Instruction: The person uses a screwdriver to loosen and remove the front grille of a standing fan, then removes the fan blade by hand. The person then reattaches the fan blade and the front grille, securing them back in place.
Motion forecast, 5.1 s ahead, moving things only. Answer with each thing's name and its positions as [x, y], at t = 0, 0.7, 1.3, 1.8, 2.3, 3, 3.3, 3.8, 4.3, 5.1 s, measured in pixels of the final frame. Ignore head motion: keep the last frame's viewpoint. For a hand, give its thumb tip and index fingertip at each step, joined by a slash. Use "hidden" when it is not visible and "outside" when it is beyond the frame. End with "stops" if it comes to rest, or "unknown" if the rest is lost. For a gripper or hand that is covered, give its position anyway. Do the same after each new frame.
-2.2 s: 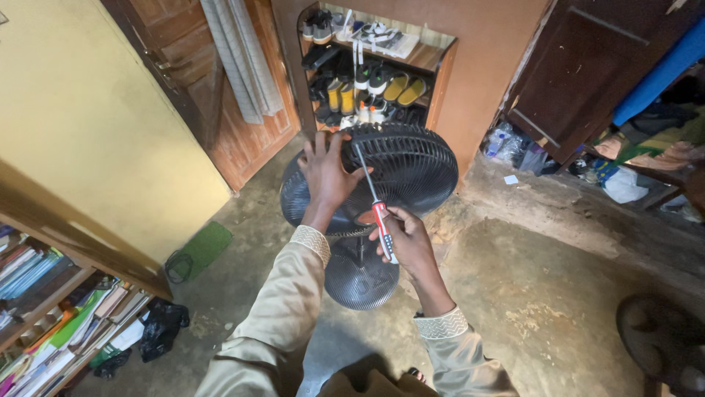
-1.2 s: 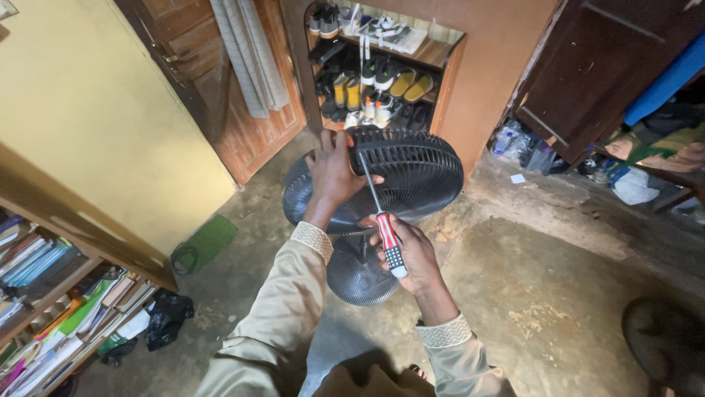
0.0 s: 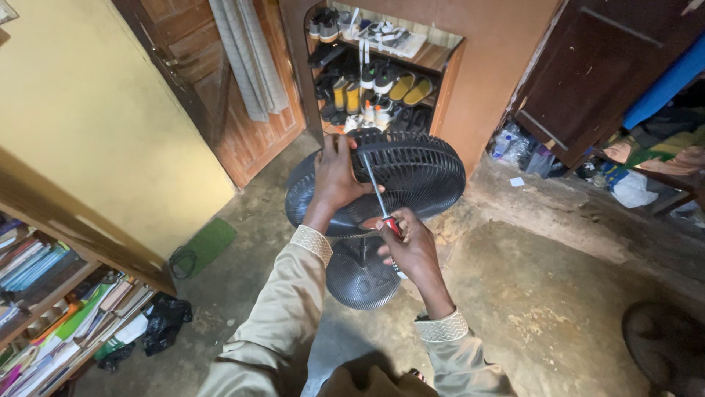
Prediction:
screwdriver with stars-and-stripes handle: [387, 218] [388, 220] [386, 220] [391, 220] [390, 222] [426, 239] [480, 241] [478, 255] [470, 250] [470, 240]
left hand: [380, 191]/[351, 144] [378, 186]/[352, 143] [381, 187]/[352, 144] [373, 183]/[354, 146] [375, 182]/[353, 146] [369, 176]/[346, 142] [360, 178]/[340, 144] [348, 174]/[334, 140] [346, 172]/[335, 137] [355, 179]/[342, 137]
right hand: [379, 224]/[388, 219] [399, 224]/[378, 227] [380, 232]/[383, 212] [391, 234]/[395, 221] [388, 230]/[392, 219] [424, 260]/[422, 233] [475, 254]/[477, 238] [481, 274]/[479, 252] [472, 264]/[471, 245] [471, 252]/[469, 237]

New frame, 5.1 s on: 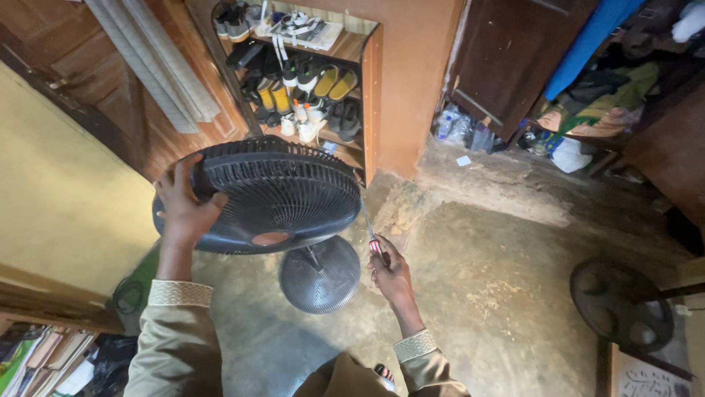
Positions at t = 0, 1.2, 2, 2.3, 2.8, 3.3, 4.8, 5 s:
left hand: [223, 200]/[198, 157] [359, 183]/[360, 167] [360, 182]/[364, 165] [361, 181]/[363, 167] [358, 186]/[366, 168] [361, 183]/[365, 167] [348, 210]/[359, 185] [349, 210]/[358, 186]

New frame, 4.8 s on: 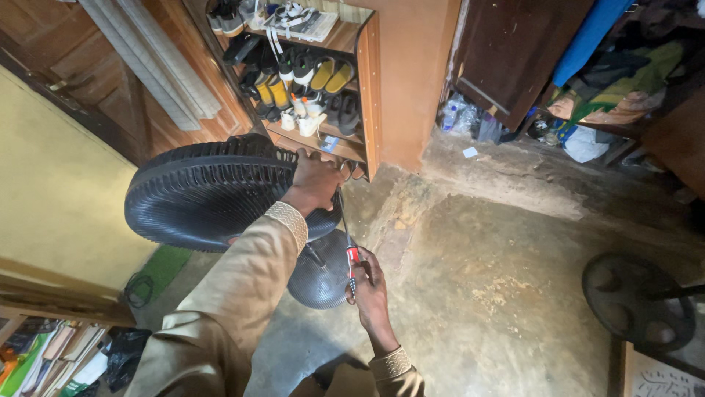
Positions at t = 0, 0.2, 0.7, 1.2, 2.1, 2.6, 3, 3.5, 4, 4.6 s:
left hand: [326, 210]/[338, 183] [327, 210]/[337, 184] [327, 209]/[338, 183] [327, 209]/[339, 181] [327, 209]/[337, 187] [326, 209]/[341, 180] [327, 209]/[339, 181] [330, 203]/[339, 178] [334, 201]/[341, 178] [343, 176]/[346, 171]
right hand: [354, 261]/[353, 249] [356, 261]/[355, 248] [356, 260]/[357, 248] [356, 261]/[356, 248] [357, 259]/[356, 247] [356, 261]/[356, 249] [361, 260]/[353, 249] [360, 243]/[349, 251] [361, 241]/[352, 248] [353, 244]/[356, 246]

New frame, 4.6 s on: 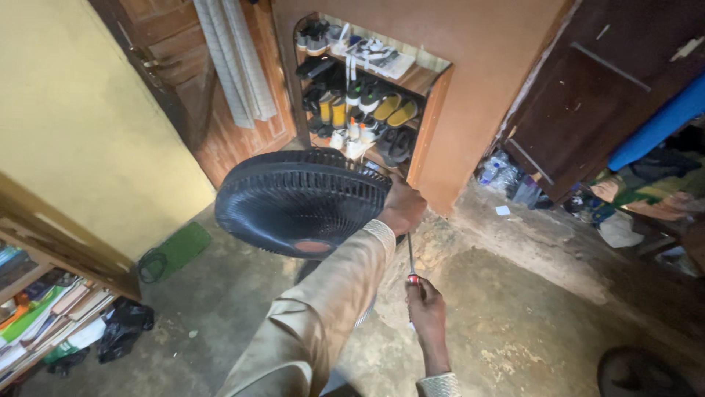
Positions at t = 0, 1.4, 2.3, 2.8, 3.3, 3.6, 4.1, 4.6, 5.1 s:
left hand: [412, 211]/[413, 207] [417, 210]/[417, 208] [419, 211]/[418, 207] [419, 214]/[419, 211] [415, 217]/[416, 212] [415, 216]/[417, 210] [414, 217]/[416, 213] [416, 220]/[417, 217] [405, 224]/[412, 216]
right hand: [409, 280]/[407, 281] [425, 286]/[424, 285] [422, 291]/[420, 291] [433, 294]/[428, 290] [442, 290]/[420, 292] [434, 289]/[432, 287] [423, 286]/[421, 286] [416, 289]/[414, 291] [417, 294]/[413, 283]

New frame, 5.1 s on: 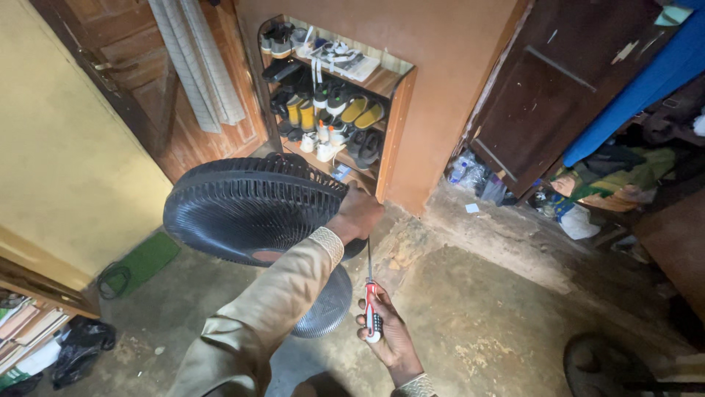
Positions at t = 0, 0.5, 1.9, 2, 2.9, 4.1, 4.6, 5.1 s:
screwdriver with stars-and-stripes handle: [370, 286] [377, 286] [371, 280] [371, 280] [382, 241] [386, 239] [387, 239] [394, 253]
black front fan grille with copper-coloured badge: [262, 223] [266, 222] [265, 218] [265, 218] [273, 220] [279, 224] [277, 232] [281, 245]
black standing fan: [273, 168] [278, 170] [262, 182] stops
left hand: [362, 227]/[368, 219] [367, 225]/[373, 218] [299, 254]/[305, 248] [235, 255]/[252, 254] [174, 240]/[180, 232] [182, 242]/[190, 239] [172, 242]/[191, 242] [175, 256]/[200, 246]
right hand: [374, 297]/[371, 287] [384, 298]/[373, 294] [372, 280]/[370, 266] [366, 278]/[370, 265] [368, 240]/[378, 219] [378, 229]/[382, 218] [378, 230]/[384, 219] [386, 243]/[390, 232]

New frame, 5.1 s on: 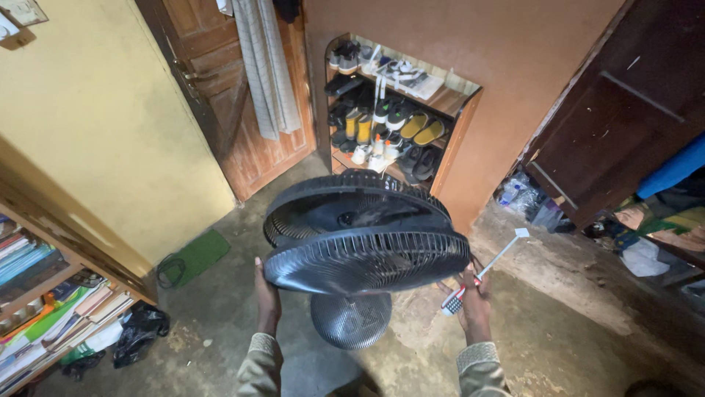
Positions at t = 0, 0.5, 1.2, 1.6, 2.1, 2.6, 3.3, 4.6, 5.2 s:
screwdriver with stars-and-stripes handle: [477, 279] [478, 318] [470, 291] [480, 301] [492, 318] [515, 348] outside outside outside
black front fan grille with copper-coloured badge: [367, 261] [372, 305] [367, 279] [370, 281] [376, 301] [408, 323] [462, 366] outside [467, 382]
left hand: [256, 262]/[276, 253] [268, 300]/[286, 296] [258, 271]/[271, 270] [259, 283]/[266, 272] [256, 309]/[267, 294] [291, 316]/[303, 300] [357, 307]/[358, 304] [394, 342]/[400, 337] [393, 342]/[398, 313]
right hand: [470, 268]/[471, 256] [472, 305]/[469, 297] [471, 278]/[466, 287] [481, 288]/[468, 293] [495, 307]/[484, 295] [523, 336]/[512, 325] outside outside outside

